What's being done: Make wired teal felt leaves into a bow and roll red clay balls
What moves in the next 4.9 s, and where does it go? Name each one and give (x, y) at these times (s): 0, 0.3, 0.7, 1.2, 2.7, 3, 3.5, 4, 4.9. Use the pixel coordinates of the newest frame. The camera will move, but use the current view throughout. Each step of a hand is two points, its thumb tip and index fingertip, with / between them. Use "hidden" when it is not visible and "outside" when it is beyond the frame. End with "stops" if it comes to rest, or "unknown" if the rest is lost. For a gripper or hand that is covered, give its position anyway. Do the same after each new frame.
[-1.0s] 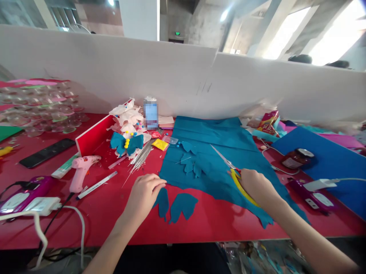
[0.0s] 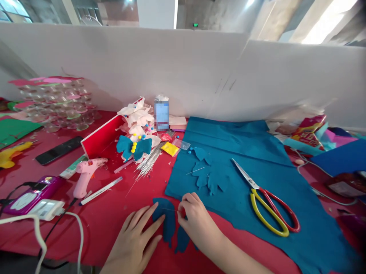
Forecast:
pink hot glue gun: (87, 172) (87, 172) (87, 172) (87, 172) (87, 172) (87, 172) (87, 169) (77, 167) (107, 187)
short thin wire: (168, 209) (167, 207) (166, 206) (176, 211) (173, 211) hidden hidden hidden hidden
left hand: (155, 233)/(165, 216) (152, 232)/(164, 215) (153, 231)/(164, 214) (153, 231)/(165, 213) (140, 220)/(143, 212) (94, 190)/(70, 187) (93, 179)/(84, 180) (84, 177)/(78, 183) (112, 194)/(98, 202)
right hand: (183, 210)/(179, 215) (180, 208)/(175, 215) (179, 209)/(174, 214) (185, 215)/(180, 214) (184, 213)/(178, 214) (184, 221)/(175, 210) (184, 223)/(175, 211) (182, 212)/(177, 217) (189, 217)/(183, 218)

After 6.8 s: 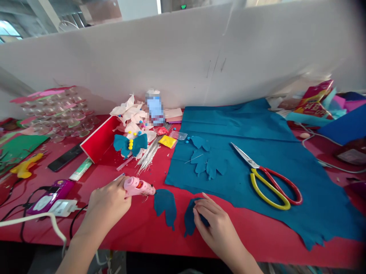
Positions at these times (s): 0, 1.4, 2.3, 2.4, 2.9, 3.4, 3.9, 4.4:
pink hot glue gun: (137, 187) (151, 187) (157, 189) (156, 189) (152, 188) (146, 187) (141, 187) (141, 188)
left hand: (123, 189)/(128, 182) (135, 190)/(140, 185) (139, 192)/(147, 188) (140, 191)/(146, 188) (136, 192)/(143, 186) (130, 190)/(137, 187) (126, 190)/(132, 187) (126, 191)/(132, 186)

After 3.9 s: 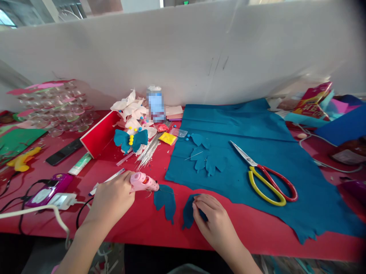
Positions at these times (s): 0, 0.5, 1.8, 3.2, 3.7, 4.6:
pink hot glue gun: (142, 182) (141, 182) (143, 182) (136, 183) (152, 184) (140, 183)
left hand: (126, 185)/(132, 182) (126, 185)/(133, 180) (127, 184)/(133, 181) (127, 186)/(128, 180) (141, 186)/(144, 183) (131, 186)/(133, 182)

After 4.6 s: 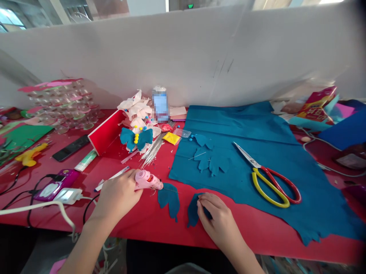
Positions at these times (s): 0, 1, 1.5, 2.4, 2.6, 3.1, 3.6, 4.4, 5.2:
pink hot glue gun: (146, 180) (147, 186) (90, 172) (97, 159) stops
teal felt leaf: (195, 209) (195, 210) (197, 209) (206, 232) (197, 220) (174, 190) (168, 191) (170, 199) (169, 199)
left hand: (137, 183)/(139, 180) (139, 185)/(138, 183) (101, 173)/(95, 178) (147, 206)/(148, 194) unknown
right hand: (200, 203)/(195, 205) (201, 203)/(195, 204) (201, 203)/(195, 203) (211, 246)/(201, 232) unknown

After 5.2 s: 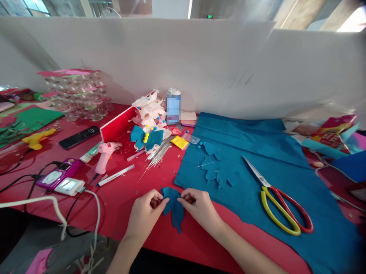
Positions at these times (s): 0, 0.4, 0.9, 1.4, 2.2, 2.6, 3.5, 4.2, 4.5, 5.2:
left hand: (167, 199)/(161, 205) (167, 199)/(160, 207) (168, 197)/(161, 205) (167, 197)/(161, 205) (167, 197)/(160, 203) (168, 197)/(161, 203) (167, 197)/(161, 201) (178, 215)/(185, 195) (180, 217)/(185, 192) (156, 204)/(154, 182)
right hand: (178, 198)/(180, 202) (179, 196)/(181, 202) (179, 194)/(180, 200) (179, 193)/(181, 200) (178, 195)/(181, 200) (179, 196)/(182, 201) (179, 196)/(182, 200) (198, 202)/(188, 193) (196, 212)/(182, 190) (182, 225)/(166, 196)

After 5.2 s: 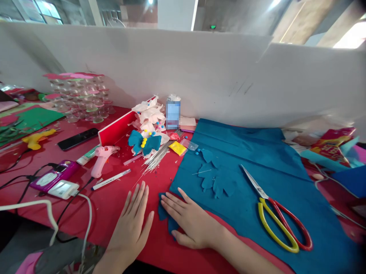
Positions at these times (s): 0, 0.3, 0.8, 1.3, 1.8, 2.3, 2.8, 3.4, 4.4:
scissors with yellow and red handles: (272, 206) (272, 206) (272, 206) (272, 206) (272, 206) (272, 206) (272, 206) (269, 205) (259, 260)
short thin wire: (202, 172) (202, 172) (202, 171) (179, 219) (175, 217) (178, 214) (180, 211) (183, 208) (182, 207)
left hand: (150, 212)/(149, 188) (153, 214)/(154, 191) (157, 222)/(170, 205) (151, 216)/(160, 197) (155, 224)/(169, 209) (161, 231)/(177, 222) (163, 234)/(178, 225) (167, 236)/(181, 228) (157, 229)/(177, 227)
right hand: (175, 236)/(161, 204) (171, 238)/(160, 203) (212, 169)/(207, 168) (192, 196)/(188, 198) (185, 197)/(180, 199) (185, 200)/(182, 200) (190, 197)/(187, 198) (264, 217)/(270, 215) outside/(250, 266)

